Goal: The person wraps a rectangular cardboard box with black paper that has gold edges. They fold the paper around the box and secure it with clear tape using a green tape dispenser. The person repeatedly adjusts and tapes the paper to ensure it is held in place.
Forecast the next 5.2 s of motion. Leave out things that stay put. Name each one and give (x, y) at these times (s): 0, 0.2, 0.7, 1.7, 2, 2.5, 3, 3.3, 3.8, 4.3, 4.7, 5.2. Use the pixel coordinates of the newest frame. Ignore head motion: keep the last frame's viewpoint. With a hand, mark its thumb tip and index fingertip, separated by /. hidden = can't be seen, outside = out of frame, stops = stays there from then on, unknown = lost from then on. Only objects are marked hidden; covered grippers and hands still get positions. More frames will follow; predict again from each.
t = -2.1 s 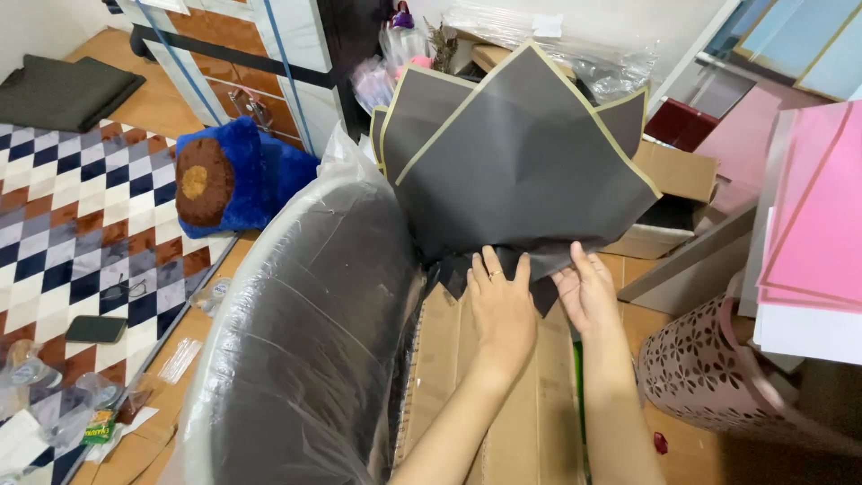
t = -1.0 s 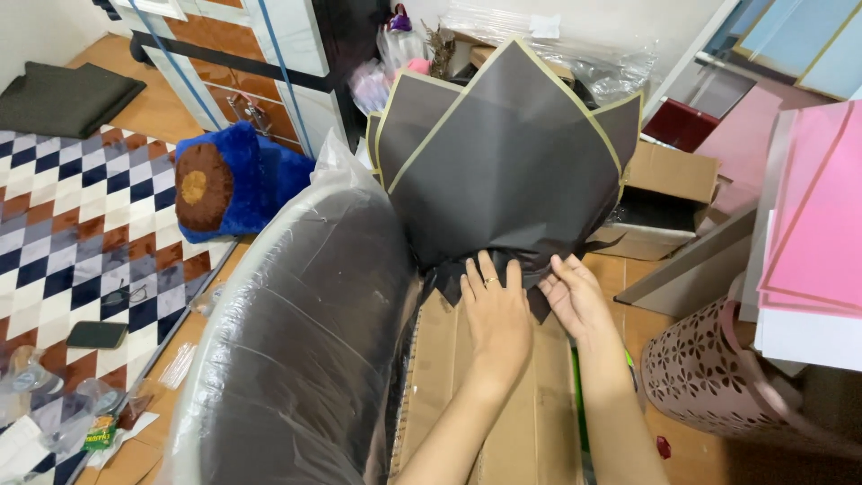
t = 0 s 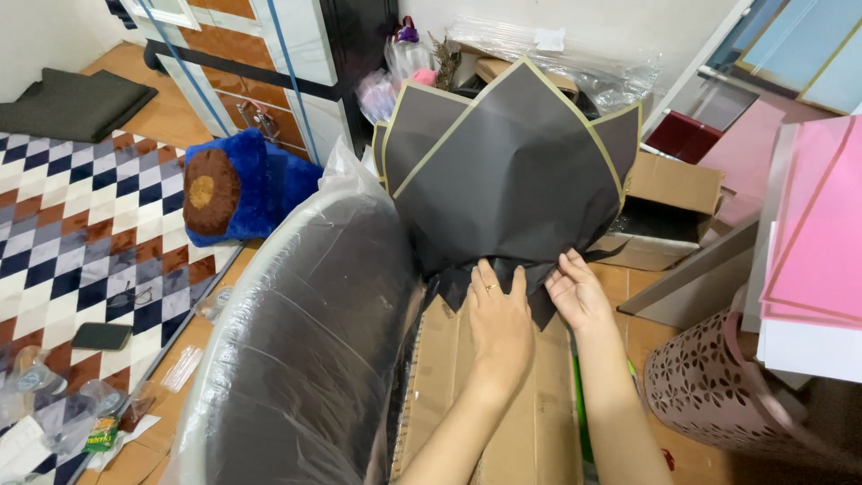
cardboard box with black paper petals: (496, 345) (494, 346) (496, 347) (492, 374) (493, 373) (496, 376) (491, 370) (489, 364) stops
strip of clear tape: hidden hidden hidden hidden (657, 471) (639, 472) (577, 301) (518, 268) (513, 265) (522, 274) (525, 274) (530, 277)
left hand: (522, 304)/(517, 272) (521, 303)/(516, 270) (523, 302)/(518, 269) (514, 298)/(512, 268) (513, 294)/(512, 266) (512, 295)/(510, 267) (511, 298)/(505, 267) stops
right hand: (561, 255)/(561, 245) (558, 262)/(560, 255) (557, 268)/(560, 258) (627, 433)/(649, 411) outside/(686, 482) outside/(640, 484) (582, 311)/(587, 301) (527, 273)/(527, 267) (522, 269)/(522, 268) (537, 276)/(554, 268) (515, 271)/(556, 267) (523, 274)/(563, 276)

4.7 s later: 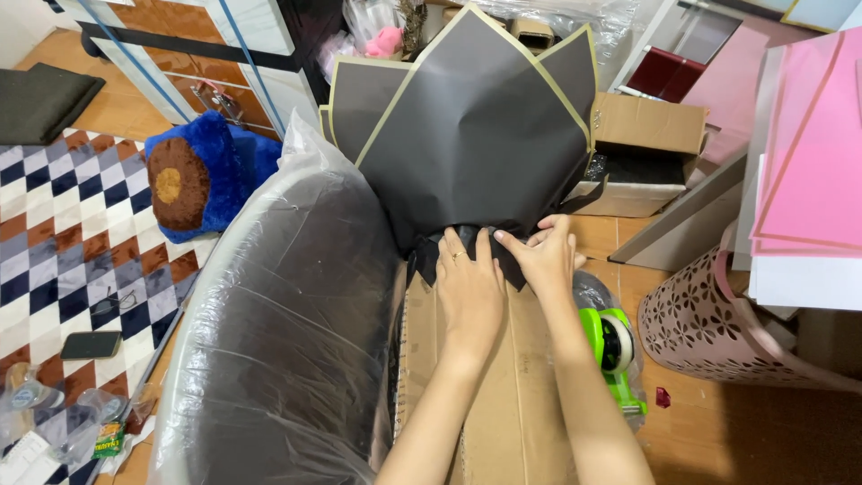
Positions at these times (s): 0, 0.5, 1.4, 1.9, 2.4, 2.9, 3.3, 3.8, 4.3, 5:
cardboard box with black paper petals: (480, 331) (477, 332) (477, 337) (481, 340) (482, 338) (482, 327) (484, 328) (496, 352) stops
black paper sheet with gold edges: (474, 132) (477, 134) (475, 137) (506, 148) (510, 146) (508, 144) (504, 148) (513, 146) stops
strip of clear tape: (509, 238) (515, 241) (525, 243) (529, 243) hidden hidden hidden hidden hidden hidden
strip of clear tape: hidden hidden hidden hidden hidden hidden hidden hidden (646, 393) (638, 420)
left hand: (492, 263)/(481, 233) (495, 266)/(483, 234) (494, 270)/(475, 237) (500, 271)/(474, 238) (500, 272)/(472, 235) (503, 273)/(472, 241) (505, 274)/(474, 241) (513, 272)/(482, 241) stops
right hand: (499, 237)/(541, 228) (508, 238)/(549, 236) (549, 254)/(553, 246) (562, 268)/(560, 261) (582, 207)/(574, 212) (590, 181)/(601, 195) (639, 217)/(665, 198) (628, 386)/(635, 366) (663, 420)/(670, 405) (636, 439)/(631, 432)

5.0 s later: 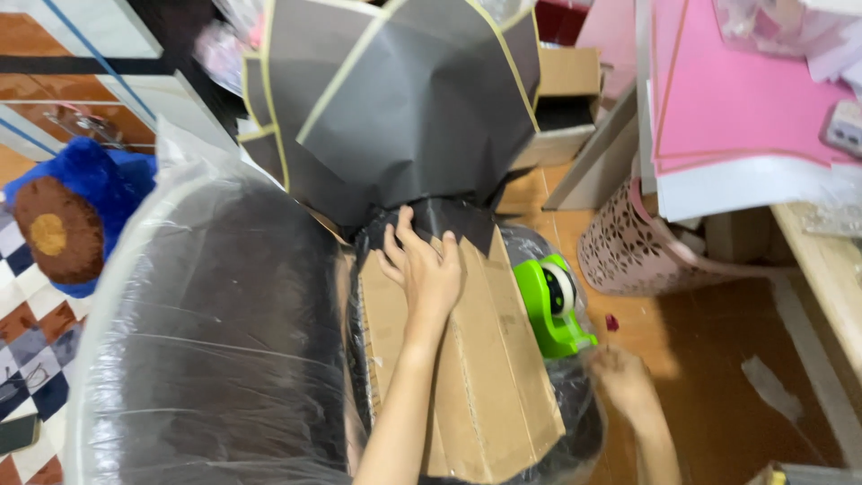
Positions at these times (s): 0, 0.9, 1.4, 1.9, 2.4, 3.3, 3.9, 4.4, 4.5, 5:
cardboard box with black paper petals: (453, 323) (425, 303) (424, 297) (419, 296) (424, 295) (428, 293) (437, 289) stops
black paper sheet with gold edges: (418, 105) (420, 103) (415, 103) (420, 106) (428, 108) (439, 110) (456, 112) stops
strip of clear tape: (593, 348) (427, 181) (404, 193) (390, 201) (407, 205) (436, 200) (444, 198) stops
left hand: (447, 239)/(410, 212) (454, 239)/(404, 211) (419, 223)/(389, 204) (391, 207)/(381, 199) (408, 216)/(404, 208) (392, 219)/(399, 218) (407, 222)/(415, 223) stops
right hand: (594, 365)/(588, 360) (437, 175)/(429, 157) (423, 193)/(406, 175) (416, 201)/(393, 191) (431, 209)/(406, 206) (469, 199)/(465, 176) (475, 186)/(476, 180) (464, 192)/(475, 191) (465, 193)/(475, 192) (476, 193)/(476, 188)

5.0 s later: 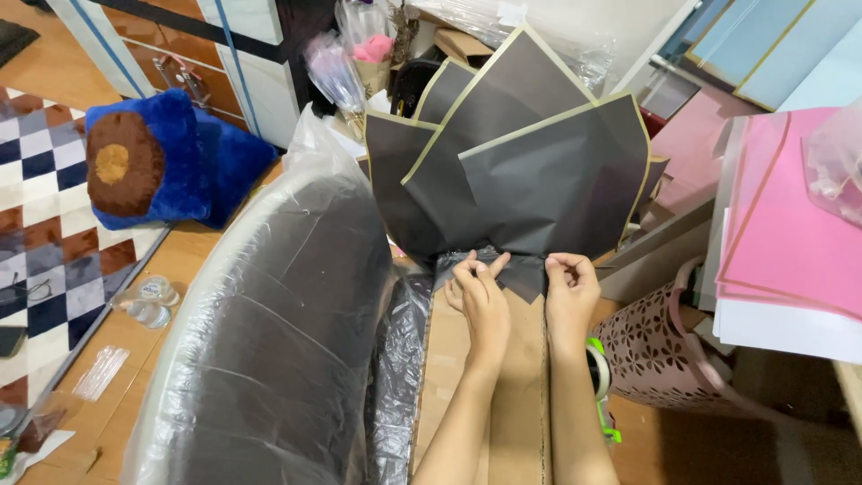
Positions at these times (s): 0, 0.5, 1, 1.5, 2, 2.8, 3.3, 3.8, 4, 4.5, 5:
cardboard box with black paper petals: (490, 342) (487, 341) (488, 341) (489, 342) (501, 345) (494, 347) (499, 352) (493, 352) (497, 363) (502, 357) (502, 357)
black paper sheet with gold edges: (560, 181) (555, 178) (559, 177) (562, 179) (569, 187) (574, 192) (580, 195) (558, 182) (562, 188) (565, 184) (555, 186)
strip of clear tape: (523, 256) (521, 258) (523, 257) (525, 259) (521, 260) (506, 262) (508, 264) hidden hidden hidden hidden
strip of clear tape: hidden hidden hidden hidden hidden hidden hidden hidden hidden (622, 409) (619, 445)
left hand: (480, 266)/(487, 268) (480, 266)/(487, 269) (479, 255)/(483, 257) (482, 256)/(484, 258) (488, 259)/(492, 260) (490, 268)/(479, 269) (484, 290)/(496, 263) (479, 289)/(486, 272) (489, 292)/(497, 266) (486, 286)/(499, 265) (484, 286)/(495, 266)
right hand: (552, 261)/(554, 256) (549, 260)/(561, 243) (548, 260)/(566, 255) (554, 274)/(553, 269) (526, 292)/(533, 264) (527, 302)/(508, 276) (502, 296)/(500, 279) (593, 360)/(589, 332) (619, 411)/(622, 390) (632, 423)/(646, 403) (617, 464)/(620, 468)

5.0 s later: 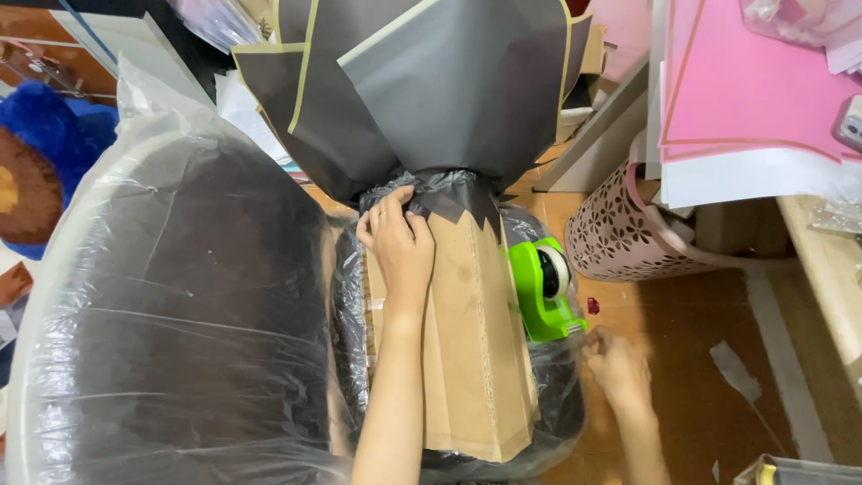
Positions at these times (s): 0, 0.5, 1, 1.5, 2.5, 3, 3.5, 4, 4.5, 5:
black paper sheet with gold edges: (455, 84) (457, 76) (463, 78) (470, 80) (478, 76) (479, 80) (493, 88) (487, 85) (479, 83) (451, 77)
strip of clear tape: (587, 333) (436, 199) (402, 187) (421, 186) (434, 181) (439, 180) (435, 179) (427, 179) hidden hidden
left hand: (408, 218)/(416, 194) (397, 201)/(401, 191) (390, 199)/(394, 198) (384, 195)/(389, 195) (399, 189)/(400, 193) (410, 186)/(406, 190) (415, 181)/(408, 187) (408, 186)/(400, 191) (388, 210)/(374, 221) (356, 226)/(361, 220)
right hand: (587, 350)/(591, 352) (469, 216)/(460, 201) (419, 202)/(401, 181) (442, 190)/(441, 185) (461, 175)/(470, 182) (468, 172)/(483, 179) (453, 194)/(462, 195) (451, 196)/(445, 180) (428, 200)/(418, 180) (402, 205)/(382, 195)

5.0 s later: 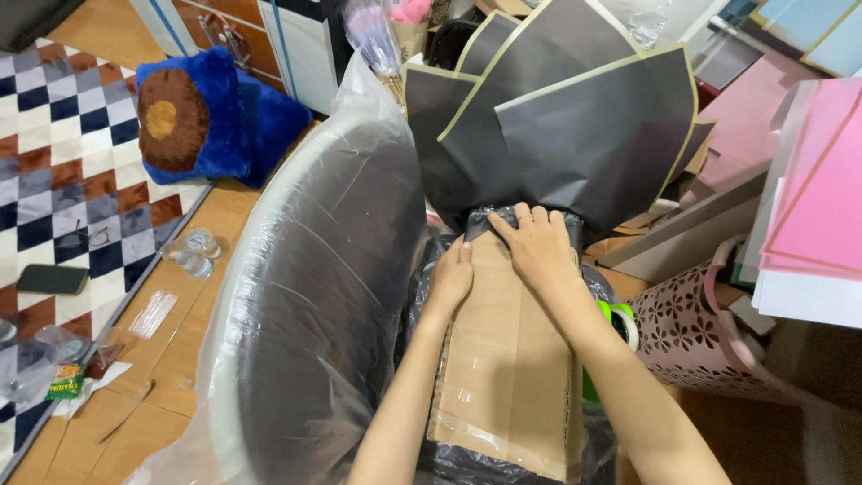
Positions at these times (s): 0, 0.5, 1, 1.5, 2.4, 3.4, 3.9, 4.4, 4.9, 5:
cardboard box with black paper petals: (512, 313) (525, 309) (528, 308) (521, 301) (546, 297) (526, 314) (504, 361) (492, 397) (506, 382) (508, 384)
black paper sheet with gold edges: (595, 140) (603, 147) (584, 139) (580, 126) hidden hidden hidden hidden hidden hidden
left hand: (467, 238)/(466, 236) (478, 246)/(468, 230) (504, 268)/(510, 254) (587, 301)/(518, 252) (476, 308)/(494, 271) (528, 463)/(531, 391) (493, 455)/(523, 428) outside/(510, 439) (548, 446)/(539, 424) (537, 451)/(531, 434)
right hand: (513, 233)/(496, 219) (609, 299)/(611, 280) (582, 334)/(576, 328) (587, 334)/(559, 325) (610, 335)/(627, 287) (539, 370)/(573, 308) (557, 479)/(551, 388) (507, 468)/(553, 434) (541, 473)/(566, 460) (548, 479)/(568, 464)

